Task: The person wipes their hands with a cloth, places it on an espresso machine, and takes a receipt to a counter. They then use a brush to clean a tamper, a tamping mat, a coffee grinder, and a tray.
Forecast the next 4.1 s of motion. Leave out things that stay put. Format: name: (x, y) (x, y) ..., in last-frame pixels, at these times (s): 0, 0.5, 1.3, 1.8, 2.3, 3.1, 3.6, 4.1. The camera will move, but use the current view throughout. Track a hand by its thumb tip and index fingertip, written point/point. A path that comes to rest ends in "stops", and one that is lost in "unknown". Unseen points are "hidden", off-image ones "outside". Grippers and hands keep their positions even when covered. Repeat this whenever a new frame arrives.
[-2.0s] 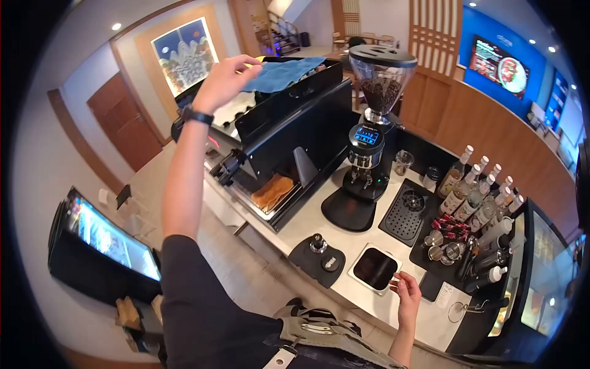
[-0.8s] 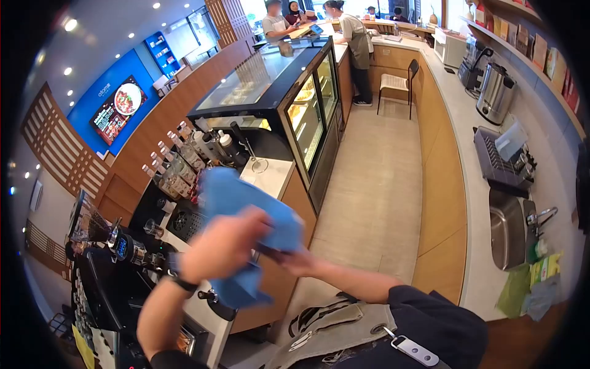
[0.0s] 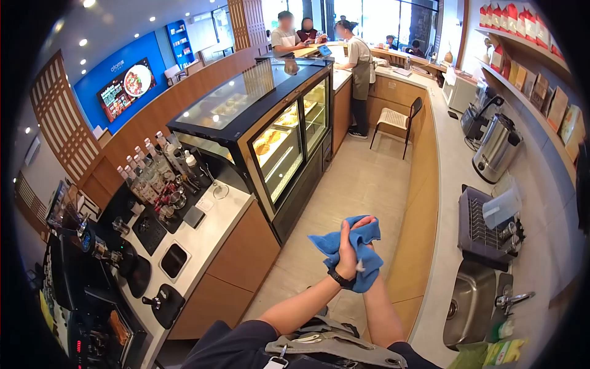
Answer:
blue cloth: (355, 249) (353, 169) (233, 249) (205, 363) outside outside hidden hidden
left hand: (346, 222)/(369, 217) (341, 165)/(329, 148) (230, 238)/(224, 227) (192, 359)/outside outside outside unknown
right hand: (360, 237)/(354, 220) (356, 173)/(340, 162) (229, 220)/(216, 239) (202, 359)/(195, 361) outside outside unknown

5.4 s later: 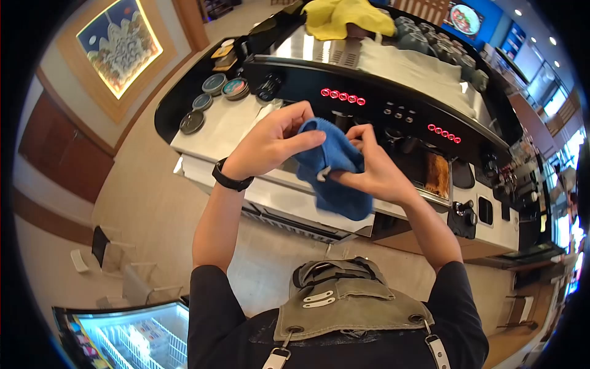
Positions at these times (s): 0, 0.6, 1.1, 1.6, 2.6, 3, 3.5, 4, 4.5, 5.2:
blue cloth: (334, 168) (380, 132) (460, 56) (454, 11) (442, 47) (440, 46) (444, 48) stops
off-white cloth: (412, 70) (412, 70) (412, 70) (412, 70) (412, 70) (412, 70) (412, 70) (420, 79) (453, 93) (460, 99)
left hand: (321, 136)/(311, 136) (465, 90)/(455, 69) outside (429, 2)/(432, 1) (413, 45)/(425, 34) (411, 43)/(421, 31) (416, 38)/(414, 34) (401, 73)/(393, 57) (436, 93)/(429, 74) (446, 262)/(452, 254)
right hand: (337, 170)/(344, 145) (447, 118)/(450, 90) (516, 37)/(513, 37) (504, 47)/(500, 41) (447, 55)/(447, 47) (444, 53)/(445, 45) (484, 79)/(482, 72) (465, 97)/(455, 79) (498, 137)/(488, 110) (436, 284)/(436, 282)

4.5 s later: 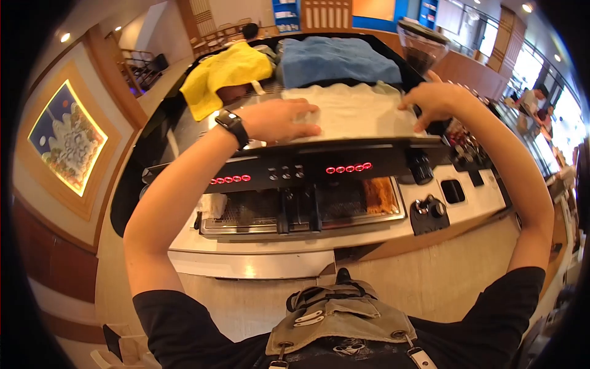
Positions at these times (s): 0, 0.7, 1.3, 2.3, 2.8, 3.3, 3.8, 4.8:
white paper receipt: hidden hidden (527, 195) (502, 185) (551, 213) (565, 201) (570, 181) (538, 148)
left hand: (317, 131)/(312, 107) (398, 296)/(405, 282) (512, 250)/(512, 246) (496, 185)/(493, 186) (544, 218)/(546, 212) (558, 204)/(557, 204) (555, 193)/(552, 192) (535, 233)/(532, 235)
right hand: (421, 133)/(402, 107) (416, 298)/(415, 295) (500, 313)/(500, 313) (532, 238)/(531, 237) (542, 219)/(540, 217) (558, 209)/(558, 208) (567, 187)/(567, 184) (536, 149)/(535, 146)

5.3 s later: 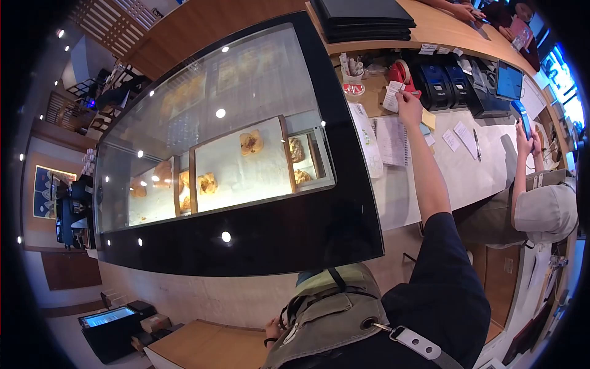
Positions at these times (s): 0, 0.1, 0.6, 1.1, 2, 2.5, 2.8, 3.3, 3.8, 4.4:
left hand: (277, 317)/(279, 316) (277, 318)/(279, 318) (276, 318)/(278, 318) (265, 338)/(262, 335) (136, 339)/(139, 336) (139, 340)/(138, 339) (153, 362)/(153, 363) (147, 356)/(149, 359) outside outside
right hand: (396, 94)/(402, 92) (396, 94)/(400, 92) (406, 92)/(408, 91) outside (140, 337)/(141, 335) (131, 335)/(142, 344) (134, 335)/(139, 335) (138, 345)/(141, 346) (153, 355)/(155, 355) (148, 360)/(148, 363)

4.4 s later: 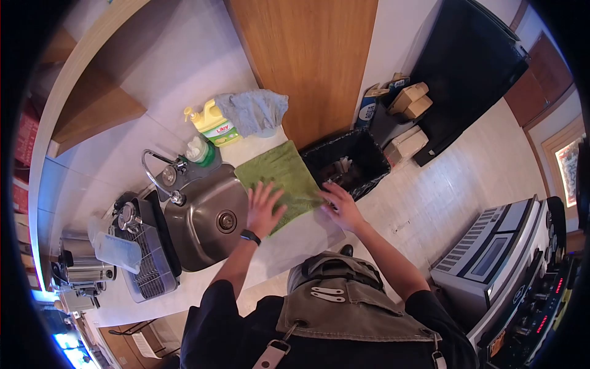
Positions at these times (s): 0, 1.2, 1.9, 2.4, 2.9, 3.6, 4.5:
green cloth: (279, 183) (505, 329) stops
left hand: (283, 206)/(279, 190) (451, 287)/(444, 307) outside outside outside outside outside
right hand: (324, 207)/(321, 192) (436, 311)/(444, 295) outside outside outside outside outside

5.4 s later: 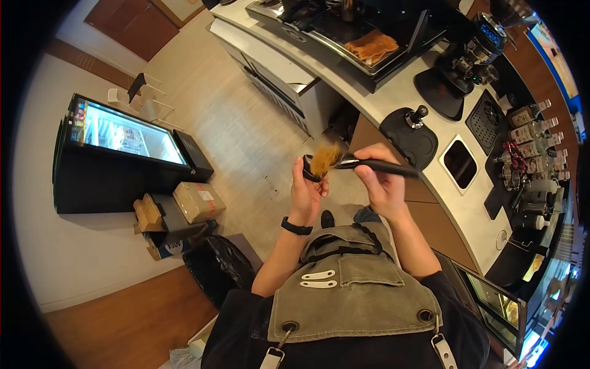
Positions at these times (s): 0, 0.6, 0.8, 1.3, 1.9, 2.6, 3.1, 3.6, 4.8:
round black and steel leveling tamper: (313, 169) (265, 181) (264, 182) (274, 185) (256, 178) (256, 171) (271, 183) (282, 183) (350, 181)
black-handled brush with tan bristles: (364, 164) (294, 187) (301, 174) (285, 133) (287, 147) (309, 130) (294, 141) (310, 143) (384, 168)
left hand: (297, 158)/(320, 166) (246, 172)/(268, 183) (245, 173)/(268, 186) (253, 170)/(272, 178) (225, 168)/(257, 166) (236, 163)/(268, 174) (259, 166)/(281, 194) (270, 167)/(292, 192) (354, 199)/(358, 152)
right hand: (354, 167)/(357, 158) (288, 193)/(289, 187) (288, 178)/(287, 174) (268, 149)/(280, 147) (272, 152)/(280, 152) (299, 140)/(297, 130) (289, 139)/(293, 134) (304, 144)/(311, 141) (382, 189)/(385, 178)

